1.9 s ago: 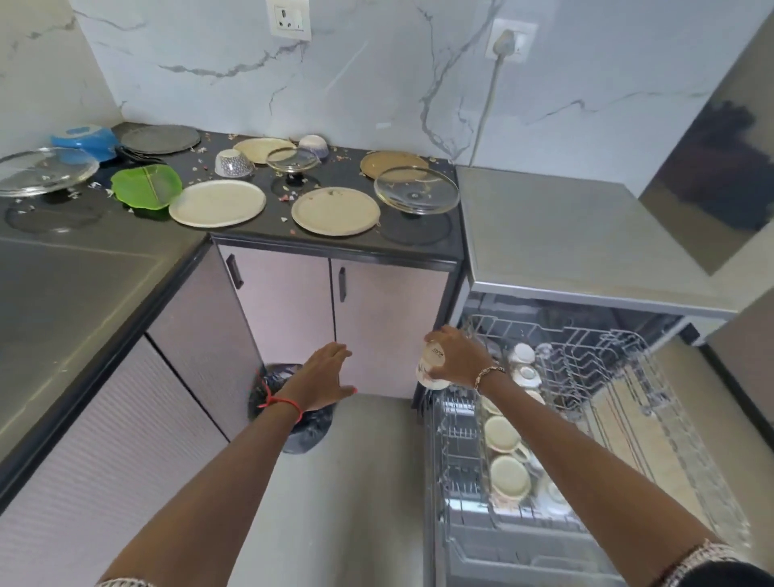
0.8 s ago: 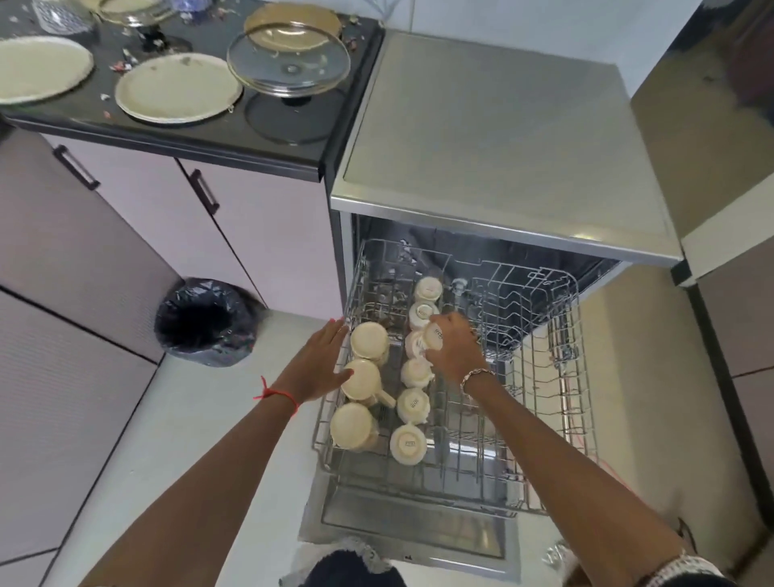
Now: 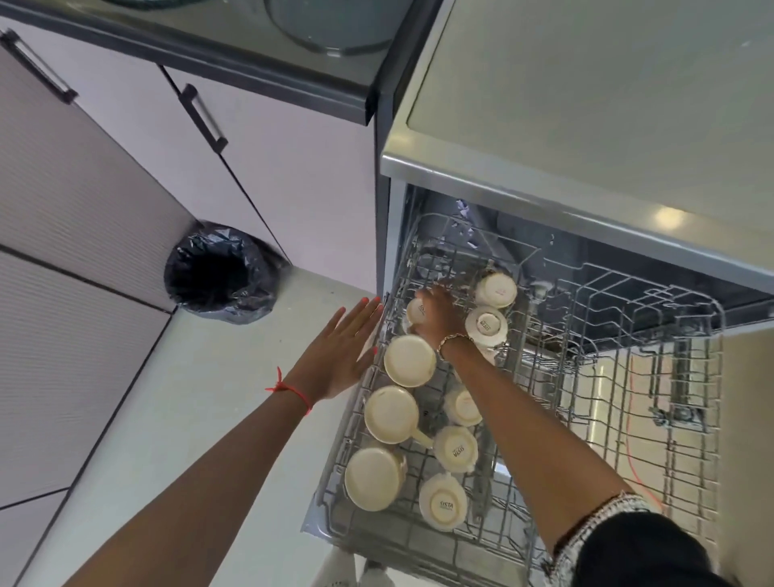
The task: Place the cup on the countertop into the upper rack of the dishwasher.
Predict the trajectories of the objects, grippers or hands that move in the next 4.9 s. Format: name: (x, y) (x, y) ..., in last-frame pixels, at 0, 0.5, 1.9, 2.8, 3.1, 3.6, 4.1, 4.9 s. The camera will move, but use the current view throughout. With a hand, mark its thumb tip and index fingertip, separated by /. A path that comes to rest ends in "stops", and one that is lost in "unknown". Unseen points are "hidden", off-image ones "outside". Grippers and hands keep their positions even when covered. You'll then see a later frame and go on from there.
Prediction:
left hand: (382, 344)/(379, 301) (377, 352)/(371, 302) outside outside outside outside outside outside
right hand: (413, 326)/(417, 294) (416, 313)/(421, 295) (3, 302)/(49, 268) outside outside outside outside outside

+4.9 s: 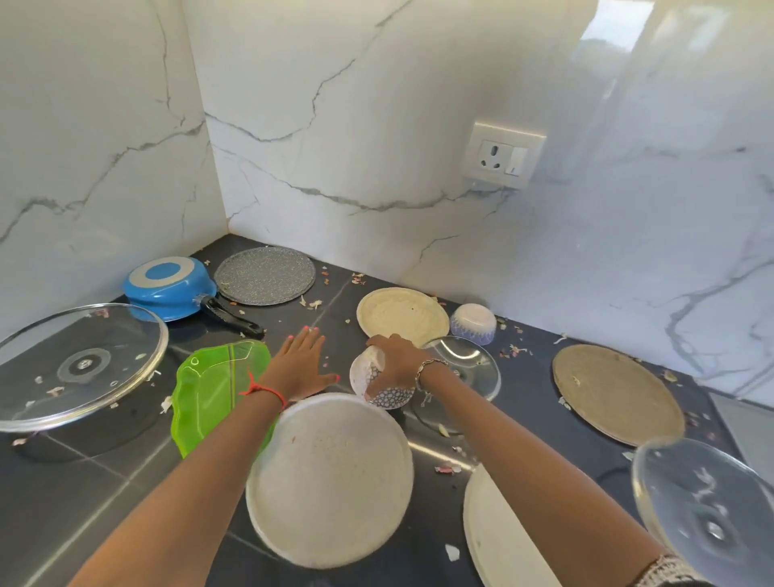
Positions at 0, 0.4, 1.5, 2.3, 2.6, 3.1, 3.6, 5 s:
black-and-white patterned bowl: (379, 379) (441, 488) hidden hidden hidden hidden outside hidden
left hand: (337, 372)/(322, 328) (383, 491)/(355, 414) unknown
right hand: (363, 394)/(367, 342) (427, 521)/(420, 429) unknown

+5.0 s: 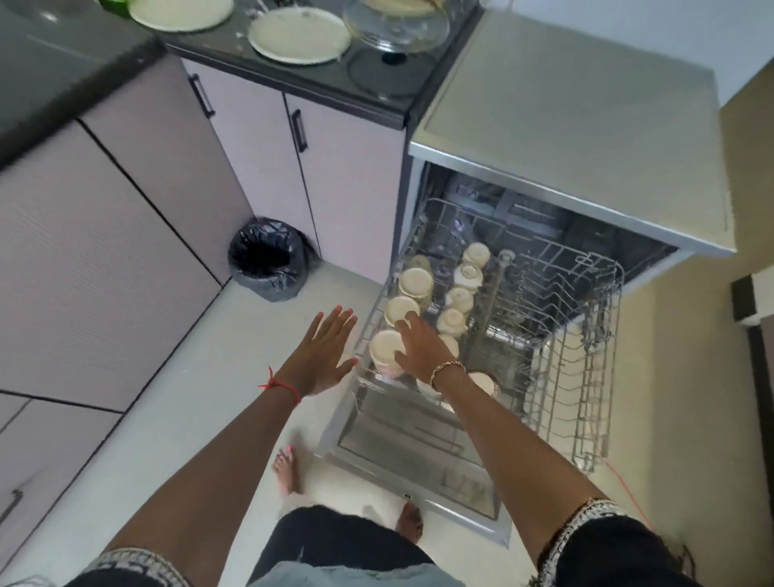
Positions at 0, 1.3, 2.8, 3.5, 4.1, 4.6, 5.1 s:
blue-and-white patterned bowl: outside outside outside outside (283, 23) (269, 161) (312, 271)
left hand: (353, 362)/(343, 331) (182, 73)/(175, 51) outside outside (219, 40)/outside (198, 171)/(183, 122) (241, 269)/(230, 205)
right hand: (398, 352)/(399, 324) (250, 59)/(258, 48) outside outside (263, 29)/outside (243, 173)/(265, 124) (280, 285)/(313, 236)

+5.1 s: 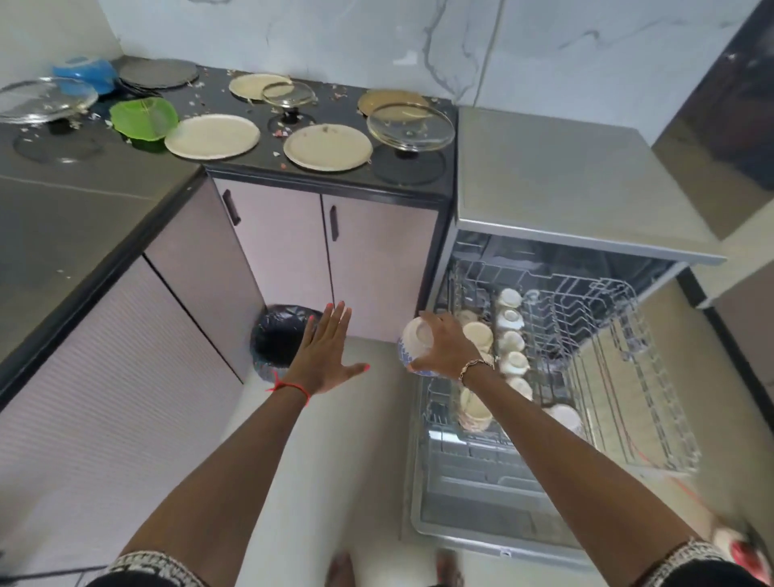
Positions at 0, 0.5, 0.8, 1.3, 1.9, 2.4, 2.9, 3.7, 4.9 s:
blue-and-white patterned bowl: (420, 346) (547, 374) (579, 370) (551, 374) stops
left hand: (369, 360)/(345, 303) (502, 392)/(470, 342) (518, 387)/(486, 346) (490, 373)/(470, 336) (482, 374)/(469, 337) (497, 371)/(470, 339) (460, 385)/(440, 342) (254, 275)/(228, 236) (116, 137)/(93, 124)
right hand: (409, 366)/(422, 314) (533, 398)/(540, 348) (567, 393)/(573, 352) (544, 392)/(546, 358) (540, 393)/(545, 359) (540, 376)/(542, 350) (485, 362)/(480, 333) (306, 246)/(307, 223) (161, 88)/(168, 89)

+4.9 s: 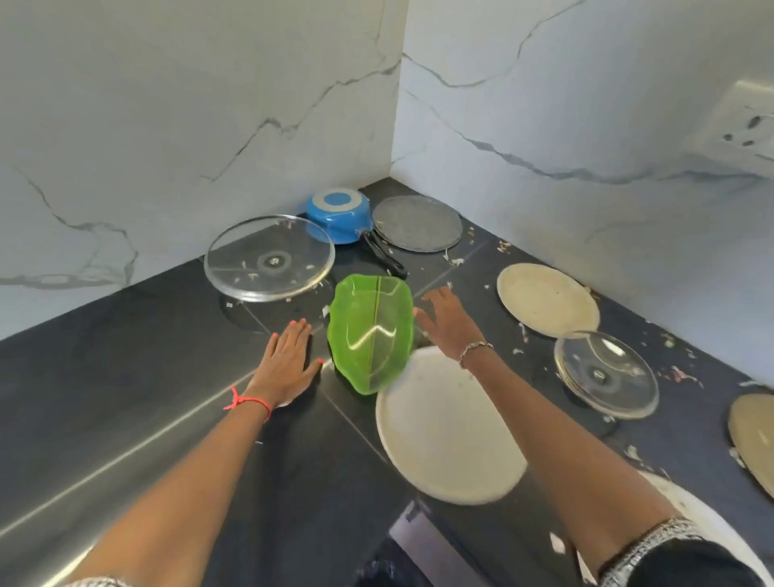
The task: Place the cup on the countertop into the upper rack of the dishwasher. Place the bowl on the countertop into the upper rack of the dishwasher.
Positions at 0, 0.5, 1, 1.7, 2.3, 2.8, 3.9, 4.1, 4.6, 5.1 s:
blue saucepan: (339, 215) (339, 213) (343, 215) (415, 229) (530, 427) outside hidden hidden hidden outside
left hand: (321, 356)/(306, 320) (328, 317)/(307, 293) (326, 317)/(308, 287) (323, 334)/(307, 305) (380, 525)/(362, 458) outside unknown
right hand: (416, 311)/(424, 304) (369, 251)/(379, 240) (372, 250)/(379, 242) (437, 274)/(445, 286) (550, 512)/(582, 540) outside unknown

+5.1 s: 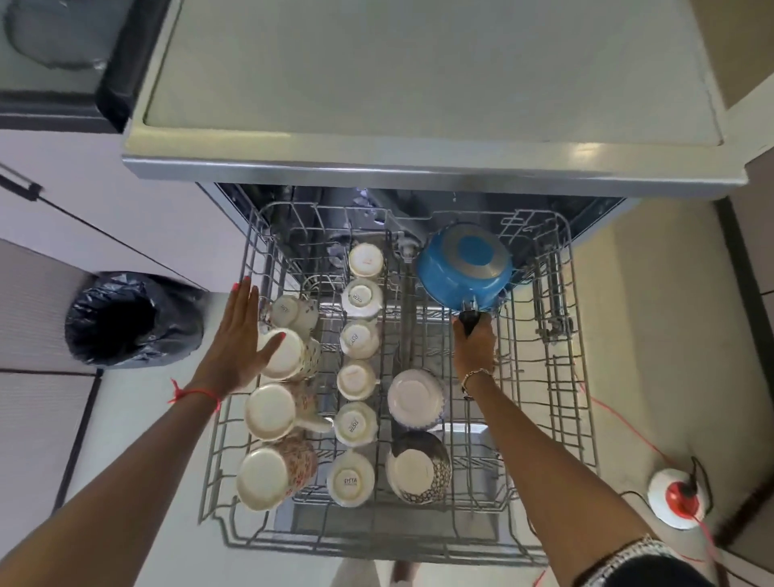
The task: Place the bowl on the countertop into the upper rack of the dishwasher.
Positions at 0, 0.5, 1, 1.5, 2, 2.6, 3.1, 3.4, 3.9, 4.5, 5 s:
blue saucepan: (464, 266) (459, 273) (461, 281) (463, 297) (463, 297) (463, 297) (463, 297) (463, 297) (463, 297) hidden hidden
upper dishwasher wire rack: (405, 369) (405, 369) (405, 369) (405, 369) (405, 369) (402, 367) (406, 334) (405, 290) (401, 234) (414, 223) (415, 224)
left hand: (285, 332)/(250, 281) (285, 334)/(249, 284) (287, 354)/(255, 297) (325, 494)/(296, 418) (317, 578)/(332, 533) (307, 576)/(324, 566) (313, 542)/(334, 523) (320, 473)/(336, 455) (321, 374)/(337, 360) (337, 258)/(346, 259) (337, 261)/(351, 244)
right hand: (456, 320)/(468, 316) (450, 332)/(462, 330) (453, 368)/(478, 353) (448, 492)/(459, 464) (435, 579)/(423, 538) (452, 559)/(431, 527) (455, 512)/(435, 487) (448, 449)/(431, 430) (448, 353)/(430, 339) (446, 252)/(434, 243) (450, 242)/(439, 231)

